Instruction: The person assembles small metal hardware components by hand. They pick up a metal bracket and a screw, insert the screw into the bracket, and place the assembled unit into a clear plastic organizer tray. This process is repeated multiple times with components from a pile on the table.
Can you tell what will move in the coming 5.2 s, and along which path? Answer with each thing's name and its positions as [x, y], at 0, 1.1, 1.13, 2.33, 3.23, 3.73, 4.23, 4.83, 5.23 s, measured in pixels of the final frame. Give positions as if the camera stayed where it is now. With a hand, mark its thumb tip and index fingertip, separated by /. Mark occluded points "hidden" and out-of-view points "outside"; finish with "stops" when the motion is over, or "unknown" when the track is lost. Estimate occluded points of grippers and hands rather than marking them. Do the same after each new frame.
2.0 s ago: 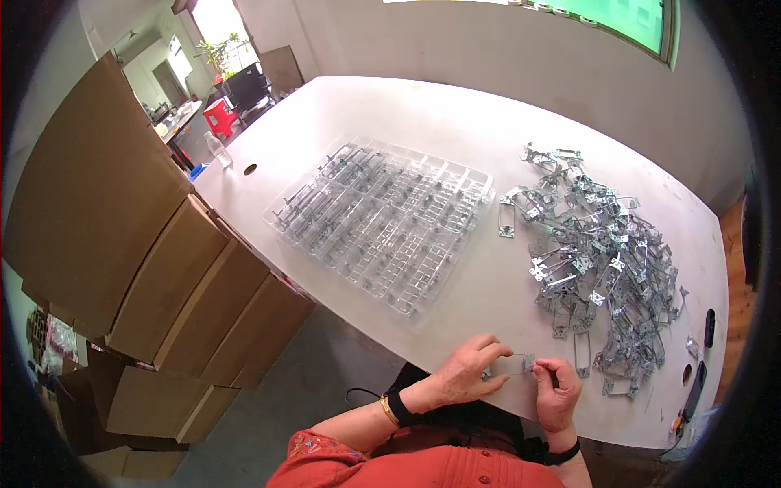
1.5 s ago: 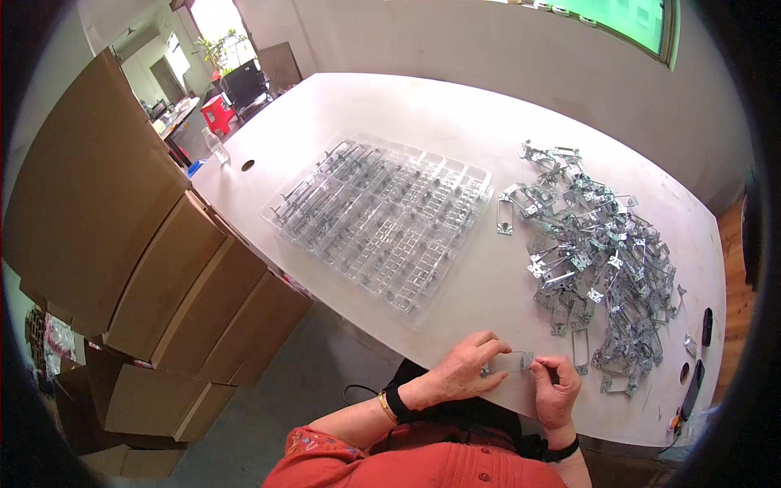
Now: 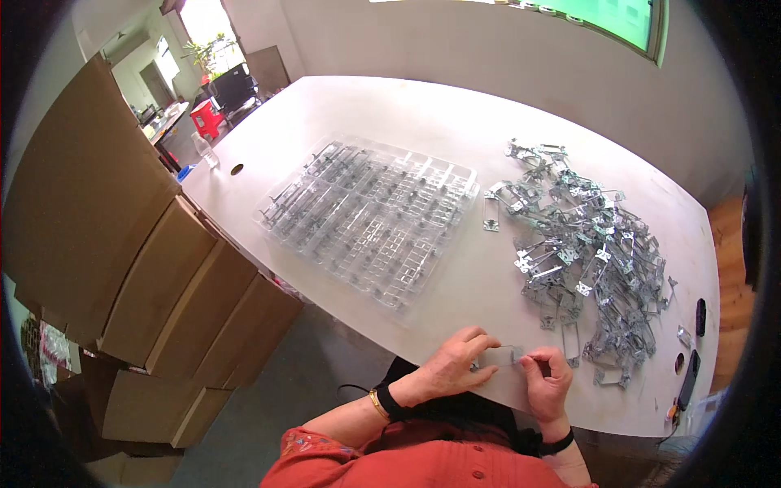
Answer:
rectangular metal bracket: [497, 357] [480, 333] [479, 332] [482, 333] [347, 294] [278, 221] [352, 161] [364, 162] [367, 164]
left hand: [490, 369]/[497, 345] [469, 318]/[459, 325] [467, 317]/[457, 324] [457, 340]/[463, 337] [342, 288]/[349, 283] [269, 213]/[273, 213] [342, 172]/[350, 171] [357, 172]/[363, 172] [358, 169]/[364, 170]

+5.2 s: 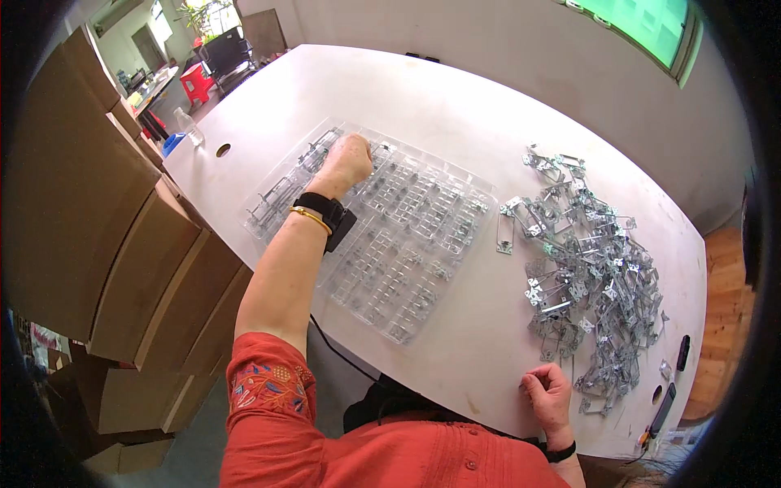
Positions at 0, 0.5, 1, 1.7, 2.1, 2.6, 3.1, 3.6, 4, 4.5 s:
left hand: [360, 163]/[366, 164] [363, 167]/[369, 166] [357, 155]/[360, 154] [352, 177]/[363, 174] [355, 179]/[366, 176] [364, 171]/[371, 169] [454, 384]/[450, 372] [483, 385]/[480, 380] [485, 379]/[484, 375] [487, 373]/[486, 368]
right hand: [525, 378]/[529, 377] [524, 378]/[529, 378] [526, 377]/[529, 377] [525, 377]/[529, 376] [525, 376]/[530, 376] [525, 376]/[529, 375] [526, 381]/[530, 379] [522, 397]/[525, 394] [519, 399]/[525, 395] [528, 409]/[533, 405]

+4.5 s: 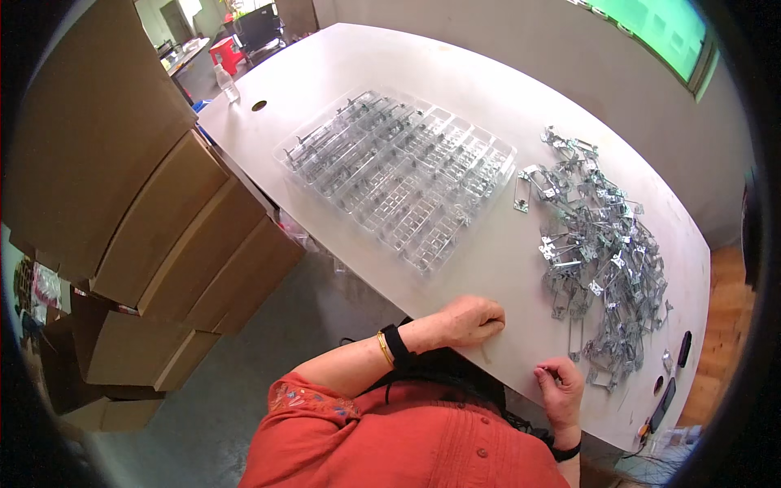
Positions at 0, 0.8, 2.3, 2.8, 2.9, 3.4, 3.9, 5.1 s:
rectangular metal bracket: hidden hidden [557, 289] [562, 294] [553, 297] [507, 333] [497, 331] [507, 319]
small metal screw: hidden hidden hidden hidden hidden [555, 390] [550, 381] [538, 369]
left hand: [498, 329]/[497, 326] [490, 323]/[487, 322] [542, 273]/[533, 270] [545, 281]/[540, 279] [535, 285]/[532, 283] [476, 324]/[480, 322] [476, 319]/[473, 312] [489, 340]/[504, 318]
right hand: [536, 374]/[541, 369] [540, 383]/[546, 379] [549, 398]/[556, 391] [550, 397]/[558, 391] [550, 397]/[558, 391] [552, 393]/[559, 389] [549, 386]/[554, 381] [537, 375]/[540, 365]

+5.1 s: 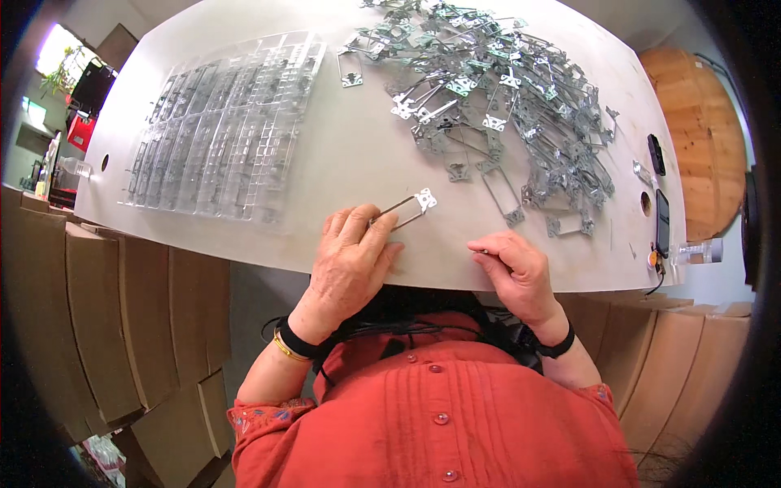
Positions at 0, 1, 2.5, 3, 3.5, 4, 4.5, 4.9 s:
rectangular metal bracket: [400, 212] [408, 221] [418, 242] [417, 241] [417, 242] [417, 243] [422, 244] [425, 242]
small metal screw: [477, 250] [473, 247] [453, 219] [452, 217] [451, 219] [453, 221] [456, 220] [459, 219]
left hand: [393, 245]/[393, 214] [396, 243]/[394, 206] [404, 260]/[408, 226] [404, 259]/[408, 225] [405, 260]/[407, 226] [408, 258]/[409, 225] [413, 258]/[414, 225] [416, 259]/[414, 224]
right hand: [481, 257]/[476, 245] [472, 253]/[476, 242] [456, 220]/[462, 211] [455, 220]/[459, 211] [456, 221]/[459, 214] [458, 219]/[462, 212] [461, 220]/[467, 216] [462, 220]/[468, 215]

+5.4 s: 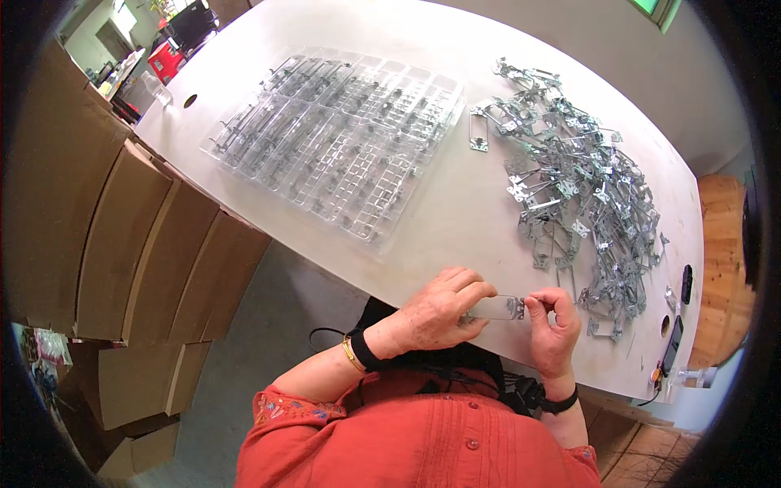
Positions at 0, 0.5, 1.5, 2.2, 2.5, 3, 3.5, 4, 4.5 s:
small metal screw: [525, 299] [524, 299] [522, 313] [519, 314] stops
right hand: [528, 300]/[535, 298] [528, 300]/[534, 298] [526, 317]/[532, 309] [523, 315]/[531, 310] [522, 314]/[529, 310] stops

